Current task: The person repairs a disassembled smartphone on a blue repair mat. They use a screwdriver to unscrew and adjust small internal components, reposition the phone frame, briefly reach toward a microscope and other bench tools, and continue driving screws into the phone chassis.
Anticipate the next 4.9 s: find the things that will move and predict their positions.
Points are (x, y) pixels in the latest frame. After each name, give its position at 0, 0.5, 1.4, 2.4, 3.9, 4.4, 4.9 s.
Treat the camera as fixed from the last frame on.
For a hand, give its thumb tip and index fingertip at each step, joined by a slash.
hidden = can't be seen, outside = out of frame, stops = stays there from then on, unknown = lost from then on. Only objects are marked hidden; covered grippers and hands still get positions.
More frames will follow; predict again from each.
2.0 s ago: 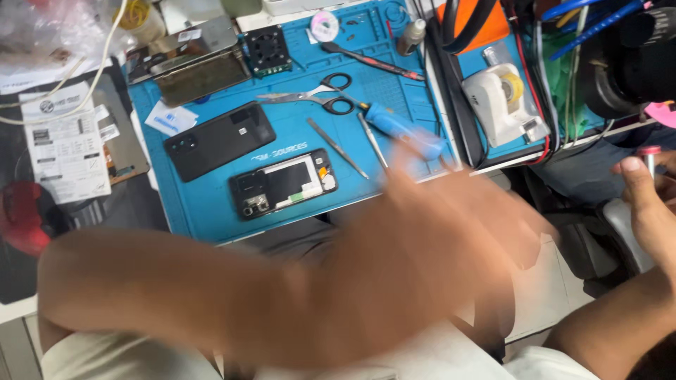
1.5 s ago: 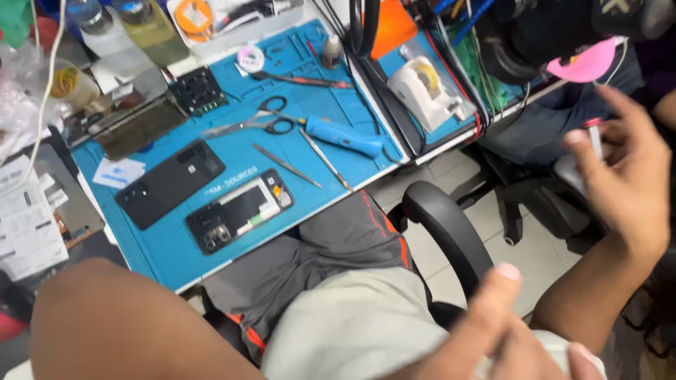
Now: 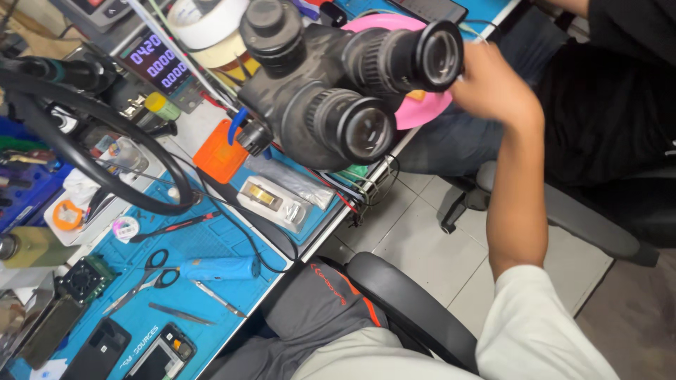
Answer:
silver precision screwdriver with red cap: hidden (418, 199) (254, 335) (255, 321) (514, 87) (575, 82) hidden
right hand: (434, 77)/(432, 65) (415, 206)/(399, 181) (252, 346)/(250, 316) (241, 342)/(248, 303) (492, 60)/(497, 57) (569, 9)/outside (550, 81)/(544, 89)

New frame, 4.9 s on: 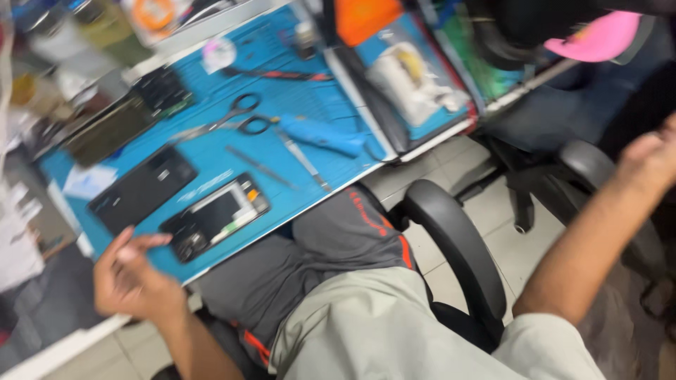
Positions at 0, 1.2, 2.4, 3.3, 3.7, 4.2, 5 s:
silver precision screwdriver with red cap: hidden (247, 115) (251, 135) (255, 145) (256, 145) (271, 139) (256, 145)
small clear plastic parts bag: hidden (202, 159) (236, 159) stops
left hand: (123, 246)/(129, 233) (204, 174)/(188, 132) (224, 174)/(225, 168) (218, 168)/(216, 165) stops
right hand: outside/(668, 87) (238, 131)/(224, 114) (243, 143)/(248, 94) (245, 149)/(258, 134) (246, 152)/(263, 137) (263, 144)/(279, 126) (248, 150)/(262, 136)

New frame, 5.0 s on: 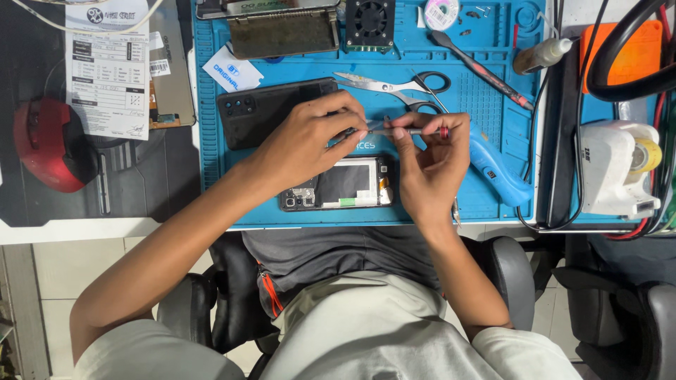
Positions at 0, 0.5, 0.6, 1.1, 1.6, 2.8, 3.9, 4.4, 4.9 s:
silver precision screwdriver with red cap: (412, 131) (433, 132) (435, 132) (410, 130) (431, 130) (419, 142) (379, 175) (342, 133) (348, 133)
left hand: (363, 138)/(360, 131) (361, 136)/(357, 131) (361, 137)/(357, 131) (360, 142)/(358, 133) (361, 138)/(357, 131) (340, 167)/(336, 160) (301, 184)/(297, 179) (287, 164)/(290, 143) (257, 145)/(246, 123)
right hand: (398, 130)/(426, 128) (421, 129)/(455, 126) (426, 127)/(460, 125) (393, 130)/(422, 130) (415, 128)/(447, 127) (418, 137)/(443, 124) (367, 170)/(402, 155) (347, 137)/(334, 87) (350, 139)/(335, 90)

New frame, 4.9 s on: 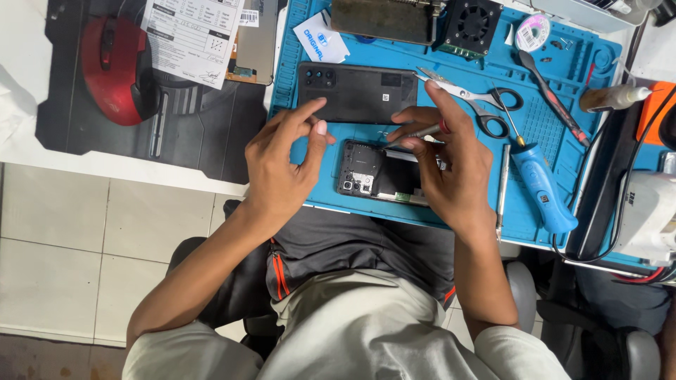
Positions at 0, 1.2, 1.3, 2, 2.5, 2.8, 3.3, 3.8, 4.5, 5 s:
silver precision screwdriver with red cap: (420, 132) (406, 136) (406, 139) (430, 136) (423, 140) (385, 145) (372, 133) (371, 129) hidden hidden
left hand: (323, 124)/(321, 99) (360, 160)/(365, 141) (360, 161)/(367, 143) (366, 161)/(364, 152) (367, 164)/(361, 155) (352, 161)/(344, 152) (333, 139)/(330, 134) (331, 133)/(329, 126) (334, 135)/(331, 126) (348, 153)/(337, 131)
right hand: (413, 138)/(428, 86) (417, 129)/(419, 88) (418, 132)/(423, 90) (434, 134)/(450, 95) (426, 139)/(440, 102) (396, 134)/(395, 94) (386, 125)/(378, 87) (382, 121)/(376, 83) (361, 147)/(355, 105) (358, 137)/(354, 103)

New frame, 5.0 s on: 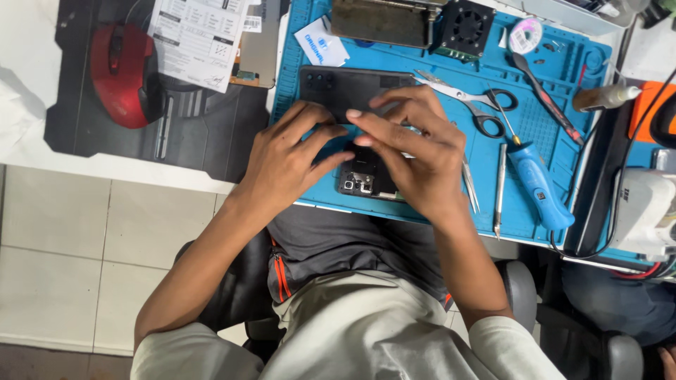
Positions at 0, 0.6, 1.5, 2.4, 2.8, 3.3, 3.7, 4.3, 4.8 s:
silver precision screwdriver with red cap: hidden (393, 127) (427, 135) (421, 171) (415, 156) (369, 142) (366, 143) (362, 145) (359, 146)
left hand: (348, 154)/(337, 133) (352, 158)/(351, 147) (357, 162)/(354, 154) (343, 155)/(353, 157) (337, 142)/(346, 120) (299, 109)/(306, 84) (306, 109)/(313, 95) (320, 117)/(327, 106) (349, 170)/(352, 143)
right hand: (357, 138)/(354, 104) (406, 121)/(409, 88) (444, 132)/(464, 97) (444, 175)/(481, 169) (432, 148)/(461, 135) (376, 135)/(370, 113) (370, 142)/(362, 121) (350, 172)/(350, 141) (368, 143)/(362, 116)

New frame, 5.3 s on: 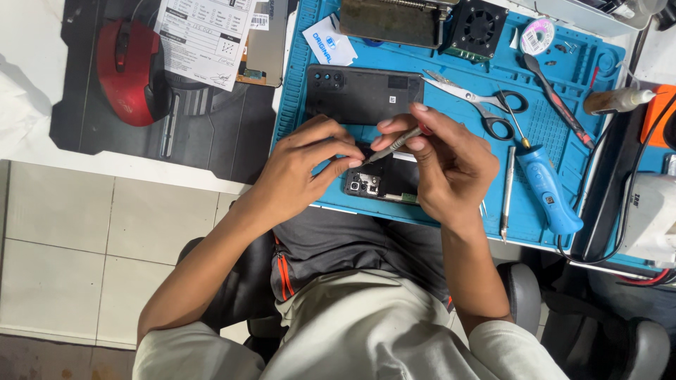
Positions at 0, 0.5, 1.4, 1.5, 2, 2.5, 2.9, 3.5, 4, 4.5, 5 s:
silver precision screwdriver with red cap: (396, 145) (401, 149) (402, 154) (401, 154) (422, 152) (394, 157) (378, 158) hidden hidden hidden (400, 153)
opened smartphone chassis: (393, 177) (393, 177) (393, 177) (393, 177) (393, 177) (392, 180) (377, 188) (378, 181) (378, 181) (382, 183) (396, 179)
left hand: (357, 166)/(357, 156) (361, 170)/(359, 161) (363, 171)/(363, 158) (363, 171)/(363, 159) (362, 166)/(358, 158) (354, 172)/(350, 162) (349, 177)/(347, 165) (331, 149)/(329, 143) (336, 149)/(332, 144) (343, 172)/(342, 158) (359, 182)/(358, 174)
right hand: (412, 137)/(414, 107) (416, 142)/(420, 113) (417, 147)/(417, 123) (418, 146)/(418, 122) (443, 150)/(462, 121) (407, 150)/(403, 132) (370, 162)/(365, 150) (371, 152)/(365, 135) (356, 182)/(358, 160) (363, 162)/(366, 136) (417, 148)/(421, 119)

